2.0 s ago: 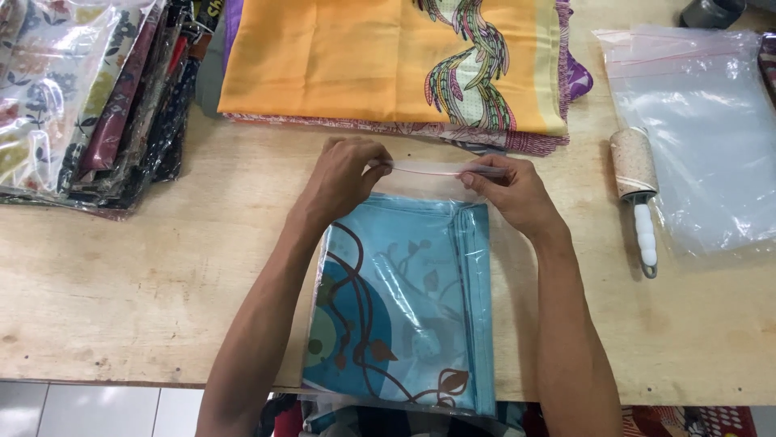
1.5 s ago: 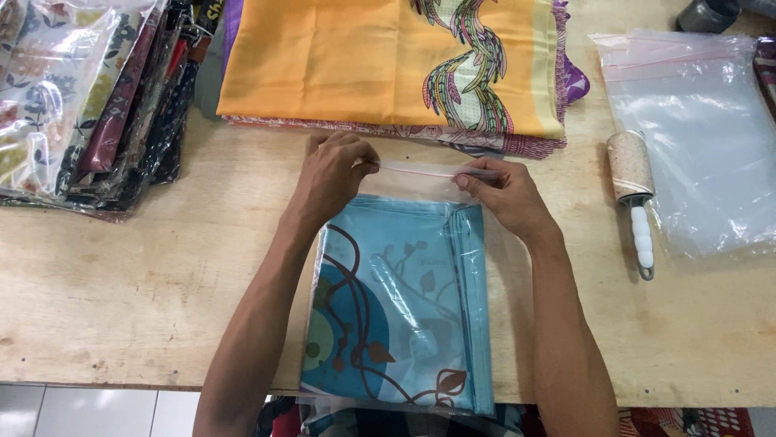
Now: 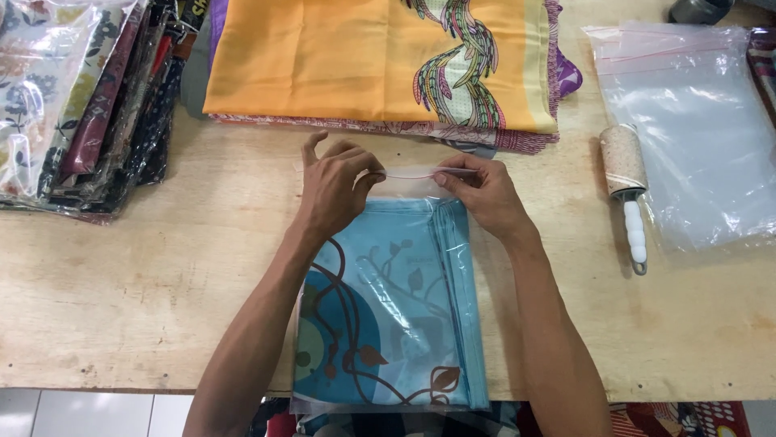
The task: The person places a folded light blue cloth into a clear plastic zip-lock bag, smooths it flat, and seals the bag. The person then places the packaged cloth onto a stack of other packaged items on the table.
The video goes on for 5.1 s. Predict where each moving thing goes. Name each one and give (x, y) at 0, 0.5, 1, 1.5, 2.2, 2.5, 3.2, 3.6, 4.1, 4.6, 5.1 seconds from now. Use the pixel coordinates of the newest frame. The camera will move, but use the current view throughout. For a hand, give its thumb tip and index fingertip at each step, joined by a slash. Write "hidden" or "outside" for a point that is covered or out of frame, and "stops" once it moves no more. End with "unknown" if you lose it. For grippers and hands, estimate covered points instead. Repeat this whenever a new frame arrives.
light blue cloth in clear zip-lock bag: (389, 293) (388, 294) (387, 295) (386, 296) (385, 295) (385, 295) (381, 296) (381, 298) stops
left hand: (382, 176)/(379, 175) (384, 177)/(384, 174) (389, 180)/(390, 174) (395, 181)/(396, 175) (400, 180)/(401, 177) (402, 183)/(401, 176) (399, 182)/(401, 177) (397, 182)/(399, 174) (399, 184)/(401, 176) (403, 184)/(404, 178) (404, 182)/(407, 179)
right hand: (435, 176)/(432, 176) (432, 176)/(430, 176) (429, 178)/(427, 176) (428, 179)/(426, 177) (426, 181)/(424, 175) (426, 178)/(425, 176) (427, 175)/(426, 169) (426, 176)/(425, 171) (419, 180)/(417, 177) stops

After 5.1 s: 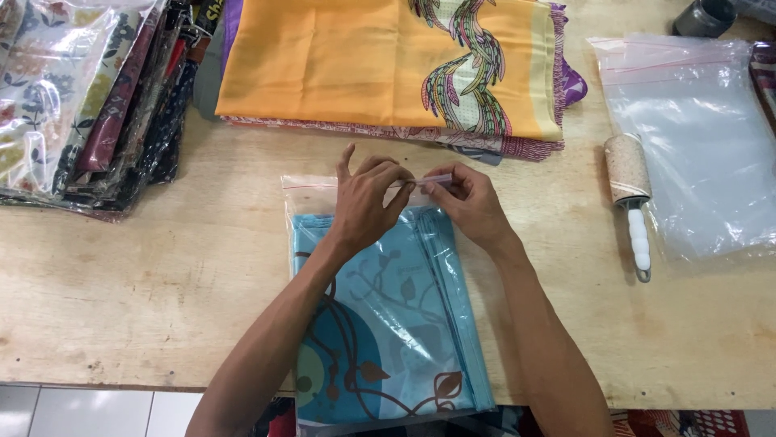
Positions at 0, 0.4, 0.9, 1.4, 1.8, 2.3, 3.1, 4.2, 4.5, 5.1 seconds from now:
light blue cloth in clear zip-lock bag: (382, 303) (385, 303) (388, 304) (392, 302) (391, 304) (392, 303) (398, 291) (424, 252) (423, 237) (383, 230)
left hand: (411, 185)/(414, 182) (395, 187)/(393, 181) (392, 184)/(384, 181) (375, 180)/(372, 176) (388, 187)/(384, 185) (399, 184)/(399, 185) (366, 166)/(358, 167) (376, 176)/(376, 152) (383, 180)/(386, 158) (323, 175)/(330, 160)
right hand: (421, 183)/(421, 181) (429, 178)/(431, 180) (429, 180)/(428, 182) (436, 173)/(436, 172) (427, 182)/(427, 177) (424, 183)/(425, 181) (448, 164)/(448, 167) (508, 137)/(503, 140) (519, 136)/(504, 139) (439, 170)/(447, 147)

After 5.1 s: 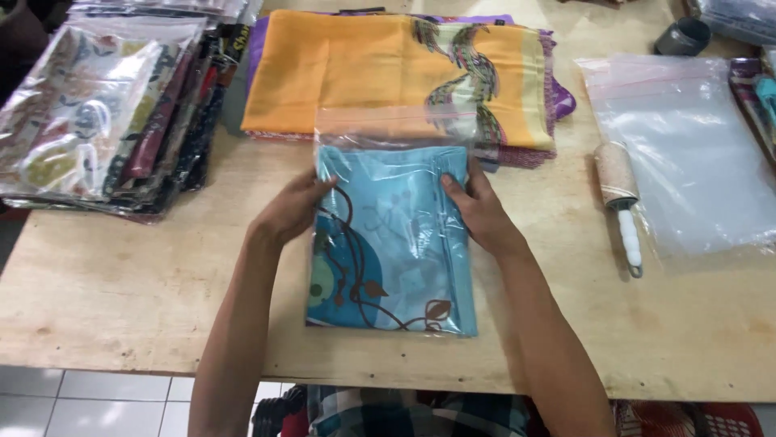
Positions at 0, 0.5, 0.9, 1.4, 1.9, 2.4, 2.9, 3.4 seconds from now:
light blue cloth in clear zip-lock bag: (392, 225) (270, 215) (4, 98) (71, 112) (77, 108) (64, 106) (76, 98) (76, 98)
left hand: (337, 180)/(343, 167) (225, 205)/(214, 187) outside outside (34, 80)/(15, 63) (66, 67)/(28, 38) (94, 77)/(61, 51) (315, 113)/(318, 71)
right hand: (441, 172)/(448, 153) (335, 163)/(341, 154) (122, 42)/(129, 30) (137, 78)/(156, 60) (68, 97)/(72, 49) (77, 79)/(100, 42) (139, 84)/(152, 53) (414, 121)/(424, 84)

